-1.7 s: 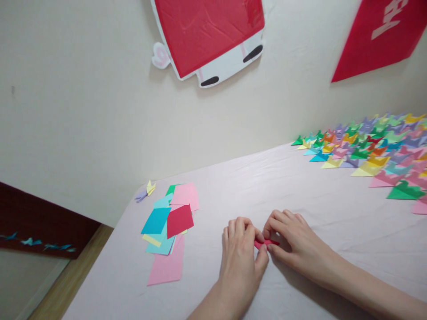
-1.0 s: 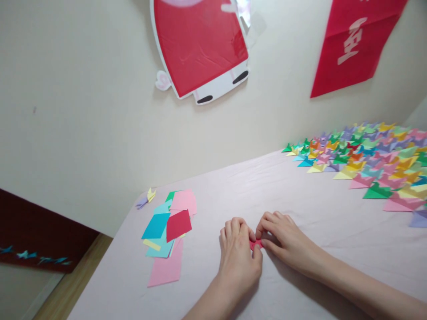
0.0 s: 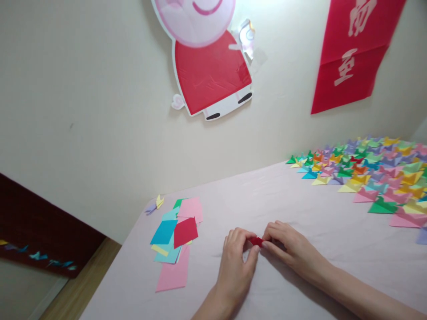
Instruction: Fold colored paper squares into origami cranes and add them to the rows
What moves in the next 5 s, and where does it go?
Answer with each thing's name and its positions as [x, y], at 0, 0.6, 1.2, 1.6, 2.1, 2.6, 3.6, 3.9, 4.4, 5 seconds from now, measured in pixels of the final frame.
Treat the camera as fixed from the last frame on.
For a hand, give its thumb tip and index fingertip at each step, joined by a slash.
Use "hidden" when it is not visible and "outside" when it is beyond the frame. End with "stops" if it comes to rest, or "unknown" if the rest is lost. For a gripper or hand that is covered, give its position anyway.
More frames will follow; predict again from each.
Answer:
folded red origami paper: [256, 242] [256, 242] [256, 245] [260, 245] [258, 232] [254, 232] [257, 233] [259, 231] [255, 231] [255, 231]
left hand: [257, 247]/[261, 245] [251, 234]/[251, 240] [254, 243]/[254, 245] [254, 242]/[256, 243] [250, 230]/[252, 232] [239, 241]/[256, 233] [250, 231]/[255, 231] [254, 226]/[254, 231] [252, 225]/[252, 229] [257, 224]/[255, 226]
right hand: [262, 241]/[266, 251] [259, 239]/[267, 251] [257, 241]/[265, 253] [261, 236]/[261, 234] [262, 227]/[265, 233] [260, 235]/[256, 239] [266, 226]/[261, 230] [263, 223]/[262, 229] [260, 224]/[259, 227] [257, 226]/[257, 226]

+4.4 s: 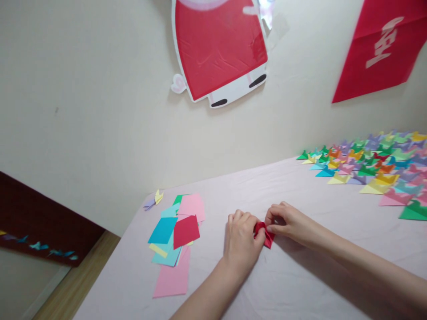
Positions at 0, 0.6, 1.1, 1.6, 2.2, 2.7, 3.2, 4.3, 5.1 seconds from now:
folded red origami paper: [264, 234] [264, 234] [265, 236] [259, 217] [264, 226] [269, 230] [267, 229] stops
left hand: [261, 227]/[261, 231] [267, 227]/[265, 228] [259, 223]/[262, 230] [260, 219]/[251, 205] [269, 230]/[269, 213] [272, 235]/[274, 223] [269, 220]/[272, 219] unknown
right hand: [269, 226]/[269, 230] [265, 227]/[266, 228] [264, 227]/[267, 231] [267, 213]/[271, 220] [267, 221]/[260, 226] [265, 222]/[262, 229] [264, 220]/[260, 222] [264, 214]/[268, 223] [266, 212]/[270, 222]

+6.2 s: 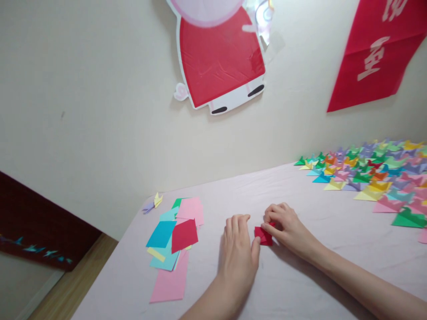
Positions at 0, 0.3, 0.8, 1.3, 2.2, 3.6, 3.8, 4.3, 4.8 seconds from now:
folded red origami paper: [264, 235] [264, 237] [263, 237] [263, 237] [263, 240] [264, 243] [265, 244] [270, 247] [270, 245]
left hand: [254, 239]/[254, 221] [275, 262]/[266, 239] [282, 262]/[268, 236] [284, 279]/[258, 240] [259, 256]/[261, 250] [265, 259]/[271, 252] [261, 247]/[269, 249] [264, 244]/[269, 247] [262, 240]/[267, 244]
right hand: [261, 222]/[267, 231] [264, 224]/[265, 226] [270, 220]/[261, 213] [269, 220]/[261, 214] [269, 228]/[269, 235] [268, 243]/[266, 248] [269, 240]/[270, 248] [273, 237]/[276, 245] [272, 235]/[275, 243]

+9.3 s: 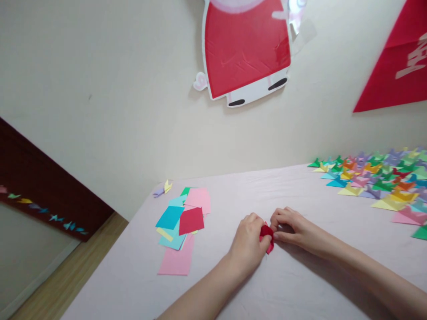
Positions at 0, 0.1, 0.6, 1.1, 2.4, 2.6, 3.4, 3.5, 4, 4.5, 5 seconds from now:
left hand: [267, 236]/[268, 238] [267, 237]/[268, 238] [266, 235]/[268, 237] [264, 240]/[270, 241] [270, 228]/[270, 234] [268, 229]/[270, 232] [279, 275]/[278, 248] [279, 276]/[279, 249] [284, 280]/[279, 250] [282, 277]/[277, 251] [277, 277]/[275, 250]
right hand: [272, 232]/[275, 237] [272, 232]/[275, 237] [272, 236]/[274, 238] [271, 233]/[273, 238] [267, 232]/[273, 236] [266, 231]/[273, 236] [269, 233]/[273, 238] [268, 232]/[274, 238] [271, 233]/[276, 240] [269, 233]/[268, 240] [271, 235]/[266, 243]

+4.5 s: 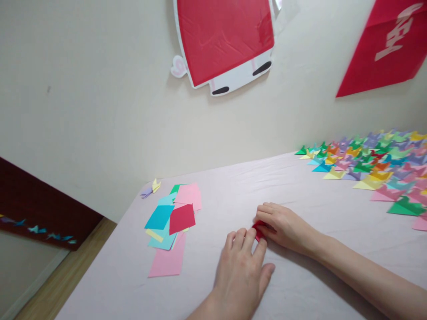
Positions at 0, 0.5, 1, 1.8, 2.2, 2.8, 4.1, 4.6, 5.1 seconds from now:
folded red origami paper: [258, 231] [260, 230] [261, 228] [261, 227] [261, 225] [262, 226] [260, 220] [260, 226] [260, 221]
left hand: [272, 264]/[267, 240] [269, 265]/[266, 239] [272, 263]/[265, 238] [274, 263]/[266, 237] [276, 264]/[267, 233] [277, 264]/[268, 232] [283, 266]/[263, 225] [275, 268]/[258, 232] [272, 260]/[259, 233]
right hand: [259, 223]/[259, 230] [262, 225]/[256, 233] [261, 223]/[253, 226] [259, 213]/[254, 219] [260, 210]/[254, 215] [260, 210]/[254, 214] [263, 211]/[252, 199] [262, 211]/[252, 200] [256, 220]/[251, 200]

